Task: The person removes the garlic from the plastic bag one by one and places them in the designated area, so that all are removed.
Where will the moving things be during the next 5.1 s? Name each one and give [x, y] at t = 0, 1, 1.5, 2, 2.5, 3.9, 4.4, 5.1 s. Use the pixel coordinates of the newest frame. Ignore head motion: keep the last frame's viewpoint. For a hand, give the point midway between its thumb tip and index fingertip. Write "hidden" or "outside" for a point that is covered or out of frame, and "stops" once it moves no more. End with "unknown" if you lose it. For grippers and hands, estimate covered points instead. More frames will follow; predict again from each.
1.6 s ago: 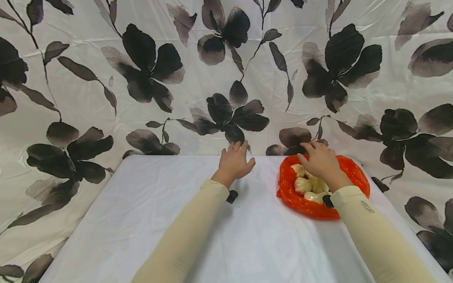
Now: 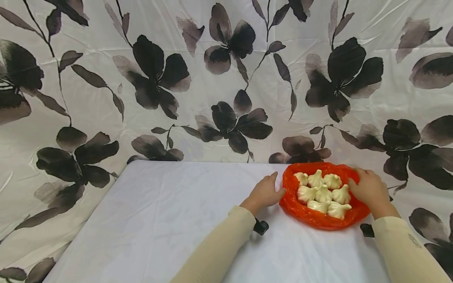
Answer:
red plastic bag: [325, 196] [326, 195] [325, 196] [319, 197] [309, 197] [266, 199] [245, 200] [237, 201]
white garlic bulb: [341, 196] [342, 195] [341, 197] [337, 199] [328, 198] [286, 202] [266, 203] [257, 204]
white garlic bulb: [337, 210] [337, 210] [336, 211] [330, 212] [320, 212] [273, 214] [251, 216] [243, 217]
white garlic bulb: [332, 181] [333, 181] [333, 182] [330, 183] [321, 183] [284, 185] [266, 187] [258, 187]
left hand: [273, 180] [282, 182] [278, 182] [272, 182] [262, 182] [220, 181] [200, 182] [193, 185]
right hand: [343, 175] [356, 183] [356, 186] [350, 188] [336, 186] [294, 186] [275, 188] [267, 189]

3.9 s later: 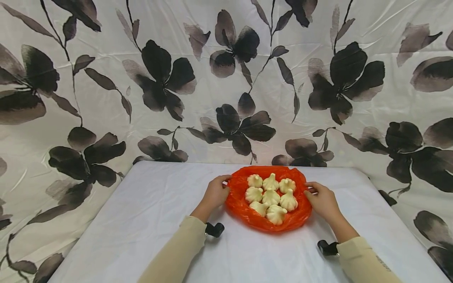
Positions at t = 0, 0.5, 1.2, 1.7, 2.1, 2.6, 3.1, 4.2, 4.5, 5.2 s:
red plastic bag: [269, 199] [249, 200] [241, 201] stops
white garlic bulb: [289, 202] [269, 203] [261, 204] [261, 204] [261, 204] [261, 204] [261, 204] [261, 201] [263, 197] [280, 179]
white garlic bulb: [276, 214] [255, 215] [246, 217] stops
white garlic bulb: [287, 186] [270, 187] [261, 187] stops
left hand: [224, 181] [204, 182] [198, 185] [200, 182] [204, 181] [204, 184] stops
right hand: [297, 187] [278, 188] [271, 190] [273, 193] [273, 191] [272, 185] [259, 187] [255, 190] [257, 185] [276, 167]

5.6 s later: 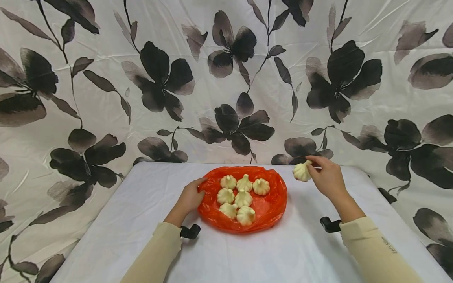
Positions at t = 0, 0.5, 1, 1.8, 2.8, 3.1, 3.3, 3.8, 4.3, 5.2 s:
white garlic bulb: [302, 171] [326, 177] [339, 187] [342, 190] [344, 190] stops
right hand: [300, 161] [323, 166] [337, 175] [340, 179] [322, 170] [308, 170] [299, 171] [280, 177] [268, 182] [246, 201]

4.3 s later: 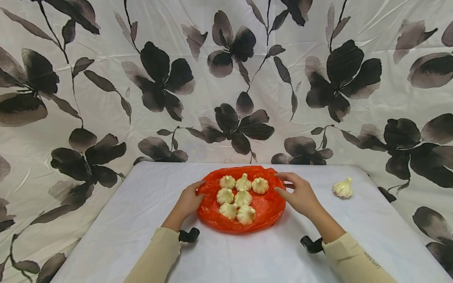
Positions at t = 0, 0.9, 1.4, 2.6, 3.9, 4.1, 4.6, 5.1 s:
white garlic bulb: [246, 215] [246, 215] [245, 215] [251, 207] [291, 182] [297, 181] [309, 181] [318, 183]
right hand: [267, 181] [246, 200] [242, 208] [248, 198] [289, 170] [294, 170] [304, 170] [315, 172]

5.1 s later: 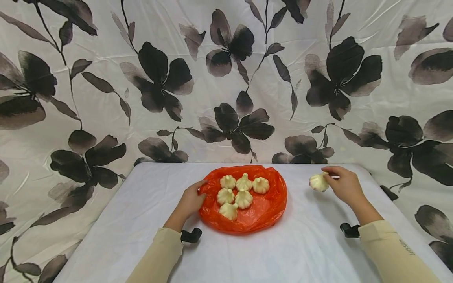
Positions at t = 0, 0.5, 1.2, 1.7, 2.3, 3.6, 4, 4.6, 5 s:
white garlic bulb: [319, 182] [327, 187] [332, 190] [333, 191] [333, 191] hidden [333, 192] stops
right hand: [316, 171] [323, 176] [329, 179] [331, 182] [331, 181] [294, 170] [281, 169] [266, 172] [258, 173]

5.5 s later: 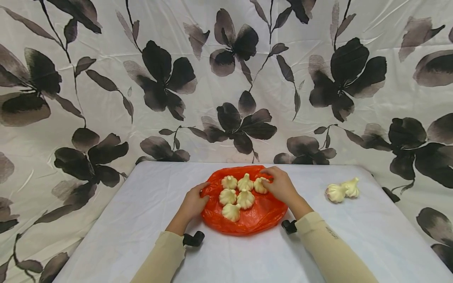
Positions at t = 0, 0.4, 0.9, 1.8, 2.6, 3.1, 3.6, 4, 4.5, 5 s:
white garlic bulb: [261, 185] [261, 185] [261, 184] [271, 182] [298, 186] [317, 189] [333, 193] [345, 195] [353, 199] [354, 200]
right hand: [254, 177] [251, 180] [252, 178] [266, 175] [296, 177] [313, 180] [328, 182] [339, 184] [350, 189] [351, 192]

